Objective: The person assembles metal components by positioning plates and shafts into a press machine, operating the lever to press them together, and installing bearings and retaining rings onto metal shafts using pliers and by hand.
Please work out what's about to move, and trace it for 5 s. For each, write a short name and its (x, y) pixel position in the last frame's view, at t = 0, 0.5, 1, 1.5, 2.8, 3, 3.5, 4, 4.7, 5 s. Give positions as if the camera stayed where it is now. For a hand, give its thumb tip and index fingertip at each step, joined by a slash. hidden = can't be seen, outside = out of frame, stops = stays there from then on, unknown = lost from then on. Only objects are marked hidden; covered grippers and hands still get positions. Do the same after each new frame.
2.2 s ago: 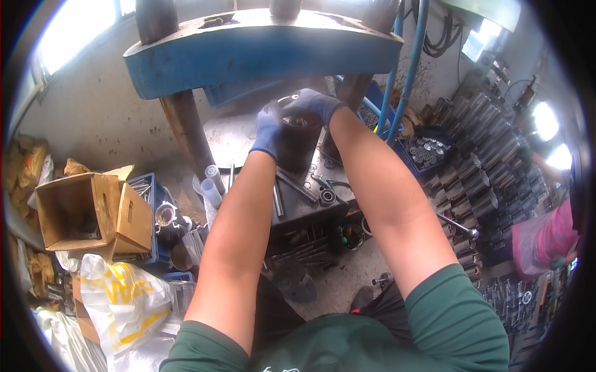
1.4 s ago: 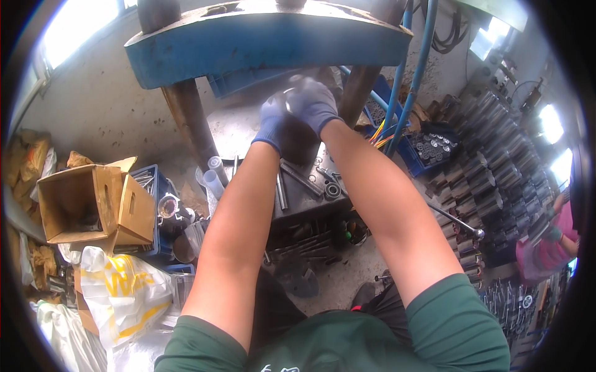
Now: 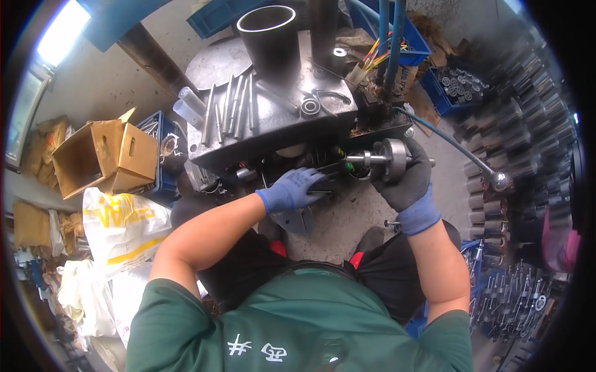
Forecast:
stepped steel shaft: (365, 159) (377, 159) (376, 166) (382, 177) (377, 161) (372, 161) (364, 120) (351, 134) (197, 21) (186, 23)
round metal rotor with holes: (394, 160) (399, 160) (394, 166) (395, 178) (383, 162) (377, 161) (375, 129) (323, 125) (190, 34) (197, 38)
thick cylindrical steel die block: hidden hidden hidden (305, 211) (247, 22) (257, 19) (258, 10) stops
press lever with ball knob: (453, 142) (453, 142) (453, 142) (453, 142) (453, 142) (453, 142) (453, 142) (453, 142) (453, 142) (436, 80)
dark slotted metal plate: (294, 219) (291, 210) (305, 210) (326, 234) (328, 228) stops
left hand: (318, 195)/(321, 177) (281, 208)/(267, 208) (304, 207)/(293, 197) (322, 229)/(319, 223) (221, 9)/(240, 8) (226, 6)/(244, 5) (241, 23)/(258, 24) (318, 141)/(338, 133) (217, 20)/(207, 21) (199, 17)/(197, 8)
right hand: (407, 139)/(388, 135) (416, 138)/(396, 134) (417, 146)/(401, 142) (413, 154)/(396, 152) (396, 141)/(383, 139) (391, 142)/(381, 142) (397, 123)/(380, 113) (354, 126)/(348, 92) (482, 118)/(485, 92) (454, 19)/(446, 3)

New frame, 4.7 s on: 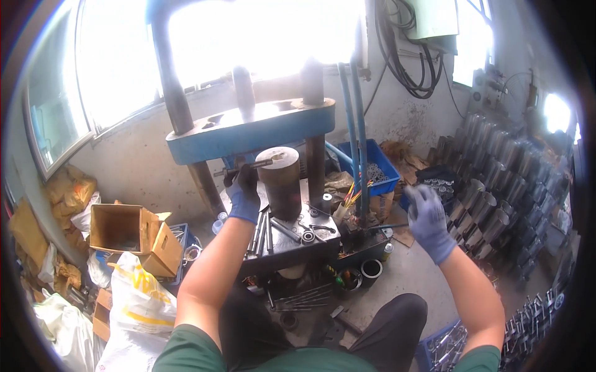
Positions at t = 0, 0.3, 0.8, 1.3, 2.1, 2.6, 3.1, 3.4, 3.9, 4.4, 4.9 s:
stepped steel shaft: (246, 167) (232, 162) (245, 155) (277, 203) (276, 139) stops
round metal rotor with holes: (239, 174) (246, 179) (257, 190) (272, 202) (273, 138) (278, 150) stops
press lever with ball knob: (396, 226) (385, 202) (391, 207) (393, 208) (392, 208) (394, 219) (399, 233) (387, 234) (386, 234) (388, 235) (393, 217)
left hand: (256, 168)/(249, 167) (240, 159)/(239, 151) (263, 151)/(260, 136) (277, 198)/(273, 188) (282, 140)/(268, 129) (276, 150)/(272, 145) (286, 245)/(281, 234) (288, 253)/(283, 236) (268, 245)/(262, 239) (255, 262)/(247, 249) (248, 256)/(243, 248)
right hand: (418, 213)/(415, 196) (394, 156)/(390, 146) (398, 168)/(395, 156) (404, 163)/(410, 154) (403, 164)/(407, 163) (411, 198)/(416, 190) (425, 242)/(421, 225) (417, 253)/(408, 240) (422, 248)/(415, 246) (412, 239)/(412, 223) (414, 181)/(416, 168)

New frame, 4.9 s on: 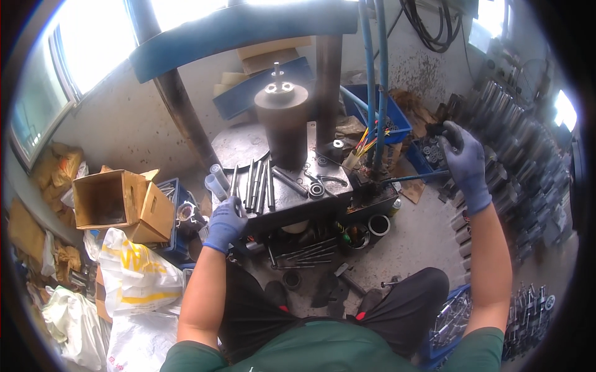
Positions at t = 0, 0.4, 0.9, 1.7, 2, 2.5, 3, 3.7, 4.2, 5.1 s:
press lever with ball knob: (419, 177) (419, 167) (419, 163) (420, 164) (417, 180) (413, 212) stops
short steel push rod: (228, 193) (230, 168) (247, 60) (267, 42) (264, 40) (271, 40) (271, 43) (272, 51) stops
left hand: (245, 214)/(238, 204) (232, 186)/(235, 175) (267, 75)/(265, 72) (272, 53)/(271, 56) (269, 51)/(263, 53) (277, 51)/(270, 51) (275, 54)/(269, 52) (277, 60)/(270, 59) (276, 62)/(272, 61) (274, 66)/(271, 64)
right hand: (446, 138)/(448, 124) (441, 121)/(443, 111) (432, 116)/(436, 110) (433, 118)/(437, 112) (437, 159)/(440, 146) (426, 259)/(425, 250) (428, 255)/(428, 248) (426, 254)/(431, 252) (427, 259)/(431, 256) (431, 249)/(429, 244)

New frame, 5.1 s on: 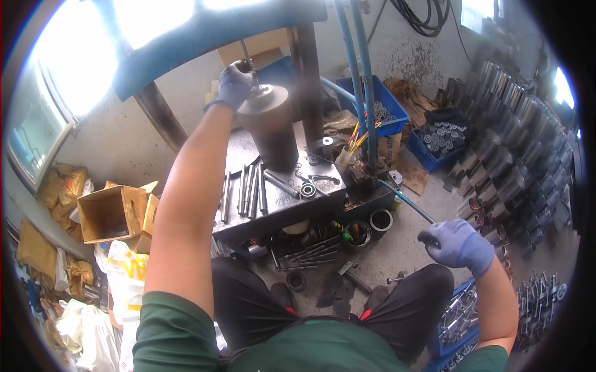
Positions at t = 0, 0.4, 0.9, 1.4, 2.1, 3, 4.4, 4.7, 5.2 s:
press lever with ball knob: (410, 205) (410, 208) (410, 202) (405, 194) (404, 191) (405, 190) (409, 203) (408, 203) (411, 207)
short steel push rod: (248, 60) (249, 63) (240, 67) (221, 79) (223, 80) (247, 64) (251, 66) stops
left hand: (253, 71)/(251, 70) (254, 75)/(251, 72) (254, 81)/(250, 79) (229, 84)/(231, 72) (233, 84)/(235, 85) (248, 73)/(249, 73) (257, 70)/(254, 70) (257, 74)/(252, 72) (252, 74)/(253, 73)
right hand: (428, 246)/(427, 240) (427, 254)/(426, 248) (428, 240)/(424, 234) (426, 231)/(422, 222) (425, 216)/(422, 207) (425, 217)/(422, 208) (428, 248)/(424, 240) (428, 246)/(424, 238) (429, 255)/(425, 247)

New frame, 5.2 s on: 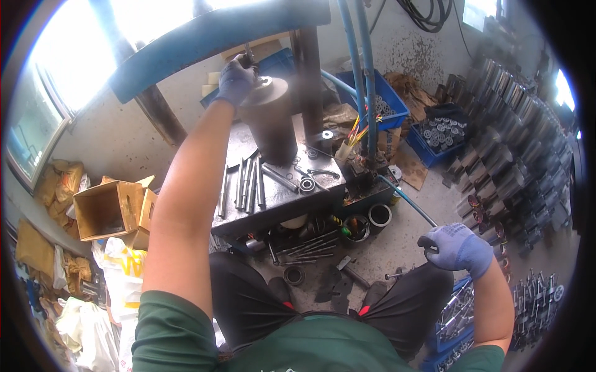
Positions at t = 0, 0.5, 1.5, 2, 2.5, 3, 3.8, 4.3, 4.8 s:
press lever with ball knob: (411, 203) (408, 197) (424, 188) stops
short steel push rod: (250, 57) (254, 59) (320, 195) hidden hidden hidden hidden hidden hidden
left hand: (250, 66)/(251, 65) (259, 69)/(254, 67) (320, 212)/(323, 201) (239, 193)/(237, 186) (307, 217)/(306, 196) (262, 187)/(258, 173) (246, 188)/(221, 158) (270, 116)/(245, 82) (252, 100)/(240, 106)
right hand: (429, 252)/(425, 244) (431, 240)/(423, 231) (344, 238)/(332, 235) (329, 218)/(324, 211) (319, 212)/(316, 197) (323, 292)/(325, 292) (322, 292)/(312, 272) (315, 267)/(312, 261) (323, 268)/(320, 257)

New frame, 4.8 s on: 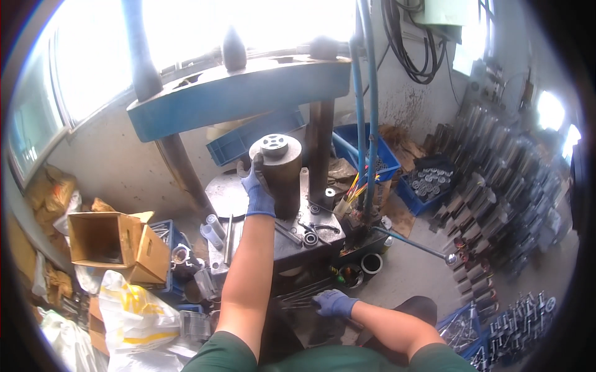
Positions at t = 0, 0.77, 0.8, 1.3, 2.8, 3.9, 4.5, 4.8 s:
stepped steel shaft: hidden hidden hidden hidden (325, 238) (294, 247) (307, 249) (311, 253)
round metal rotor with holes: (274, 144) (219, 148) (220, 147) (230, 144) (266, 144) stops
thick cylindrical steel die block: (277, 160) (233, 163) (235, 162) (243, 160) (269, 160) stops
retaining ring pliers: (320, 230) (320, 230) (320, 230) (320, 230) hidden (332, 217) (341, 265) (341, 268)
left hand: (259, 154)/(244, 157) (212, 166)/(209, 164) (212, 165)/(210, 162) (223, 161)/(219, 160) (315, 229)/(320, 224) (292, 244)/(294, 230) (307, 266)/(308, 242) (311, 269)/(310, 246)
right hand: (319, 313)/(315, 303) (274, 175)/(271, 172) (276, 176)/(273, 173) (276, 168)/(279, 163) (335, 257)/(345, 230) (337, 236)/(337, 205) (355, 283)/(339, 251) (356, 283)/(338, 255)

